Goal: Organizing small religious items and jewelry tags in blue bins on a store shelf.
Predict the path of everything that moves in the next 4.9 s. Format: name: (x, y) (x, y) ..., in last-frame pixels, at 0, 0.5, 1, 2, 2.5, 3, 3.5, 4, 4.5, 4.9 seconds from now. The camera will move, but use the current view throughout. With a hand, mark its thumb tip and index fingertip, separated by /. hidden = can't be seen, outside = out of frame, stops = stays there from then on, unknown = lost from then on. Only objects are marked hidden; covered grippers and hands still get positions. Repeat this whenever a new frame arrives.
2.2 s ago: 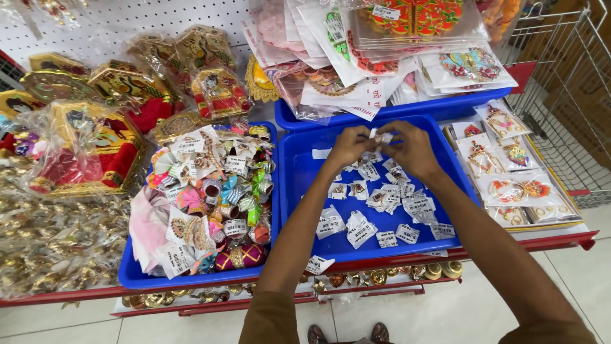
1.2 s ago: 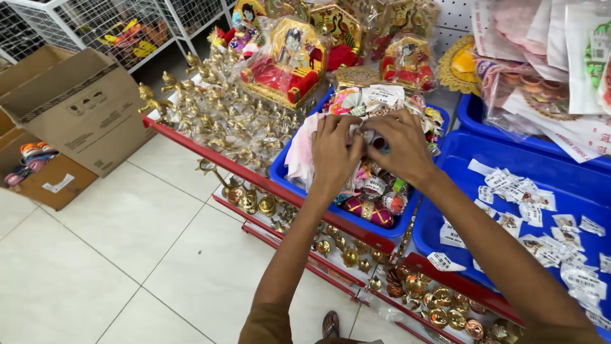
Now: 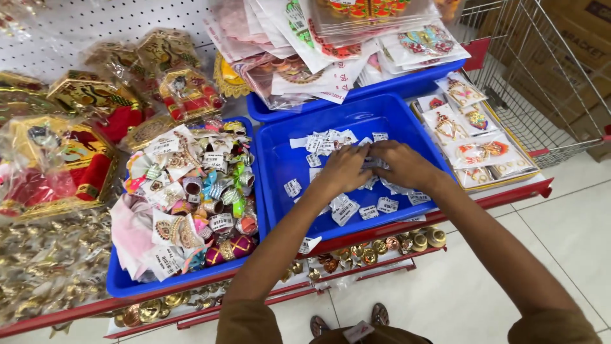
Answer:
bunch of small tagged jewelry packets: (372, 164) (361, 165) (345, 153) (135, 197) hidden hidden hidden hidden hidden hidden
bunch of small tagged jewelry packets: hidden hidden hidden hidden hidden (348, 146) (336, 147) (331, 148) (328, 151) (327, 144)
left hand: (369, 171)/(364, 139) (359, 182)/(367, 143) (358, 164)/(352, 135) (127, 209)/(106, 182) (251, 164)/(224, 127) (338, 155)/(341, 134) (328, 166)/(332, 147) (327, 162)/(324, 160) (321, 170)/(324, 153) (318, 143)/(322, 134)
right hand: (375, 173)/(368, 153) (371, 177)/(362, 155) (358, 160)/(355, 148) (143, 196)/(135, 185) (250, 159)/(232, 134) (357, 143)/(346, 132) (349, 153)/(338, 138) (338, 155)/(333, 146) (332, 163)/(329, 153) (331, 149)/(326, 138)

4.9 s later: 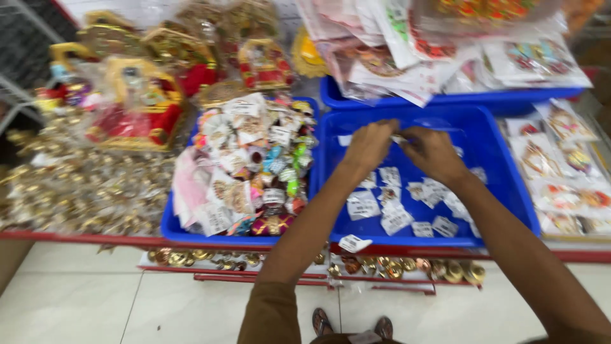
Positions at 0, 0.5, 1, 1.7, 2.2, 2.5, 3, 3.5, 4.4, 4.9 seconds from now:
bunch of small tagged jewelry packets: (398, 140) (246, 124) (208, 122) hidden hidden hidden hidden hidden hidden hidden
bunch of small tagged jewelry packets: hidden hidden hidden (382, 137) (370, 146) (372, 140) (374, 139) (380, 142) (222, 143) hidden
left hand: (387, 137)/(394, 129) (239, 119)/(230, 97) (208, 133)/(189, 104) (368, 150)/(377, 134) (366, 154)/(372, 130) (371, 142)/(366, 130) (374, 139)/(374, 124) (370, 150)/(376, 135) (207, 160)/(201, 135) (329, 137)/(326, 103)
right hand: (403, 146)/(399, 134) (251, 116)/(240, 96) (225, 130)/(210, 115) (393, 151)/(386, 136) (379, 155)/(371, 136) (374, 150)/(368, 135) (380, 139)/(379, 132) (384, 150)/(385, 140) (229, 144)/(222, 133) (335, 128)/(331, 112)

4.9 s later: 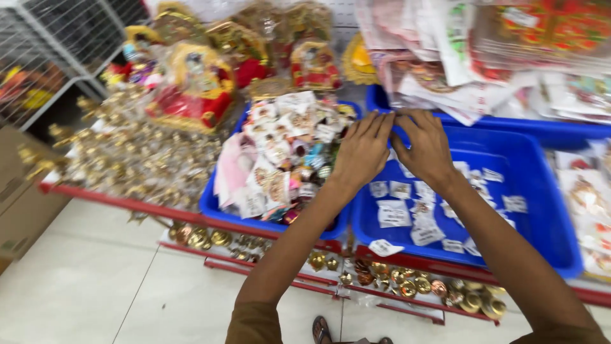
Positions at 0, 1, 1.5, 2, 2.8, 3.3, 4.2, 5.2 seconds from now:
bunch of small tagged jewelry packets: hidden (415, 153) (425, 146) (405, 128) (292, 120) hidden hidden hidden
bunch of small tagged jewelry packets: hidden hidden hidden hidden hidden hidden (467, 168) (474, 151)
left hand: (386, 145)/(389, 111) (405, 152)/(407, 151) (422, 145)/(423, 137) (405, 135)/(406, 118) (284, 132)/(274, 105) (449, 163)/(462, 128) (464, 179)/(459, 161) (465, 164)/(485, 132)
right hand: (393, 137)/(393, 120) (418, 164)/(418, 146) (432, 152)/(430, 144) (412, 123)/(413, 123) (294, 120)/(295, 112) (464, 149)/(466, 139) (474, 173)/(470, 160) (486, 159)/(483, 155)

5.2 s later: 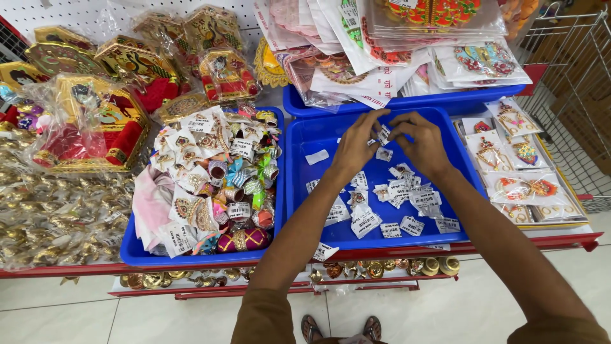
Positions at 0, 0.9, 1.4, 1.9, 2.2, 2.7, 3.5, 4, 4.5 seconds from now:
bunch of small tagged jewelry packets: (383, 133) (302, 127) (234, 162) hidden hidden hidden hidden hidden hidden
bunch of small tagged jewelry packets: hidden hidden hidden hidden hidden (388, 144) (320, 142) (209, 183) hidden
left hand: (378, 146)/(387, 113) (310, 128)/(313, 113) (236, 174)/(228, 164) (304, 151)/(301, 132) (365, 154)/(371, 142) (381, 154)/(377, 145) (308, 146)/(310, 138) (198, 191)/(196, 178) (299, 155)/(299, 135)
right hand: (396, 137)/(391, 135) (313, 138)/(309, 125) (247, 168)/(243, 163) (323, 134)/(315, 125) (389, 156)/(383, 142) (395, 154)/(388, 147) (320, 146)/(318, 136) (227, 181)/(212, 180) (318, 145)/(310, 142)

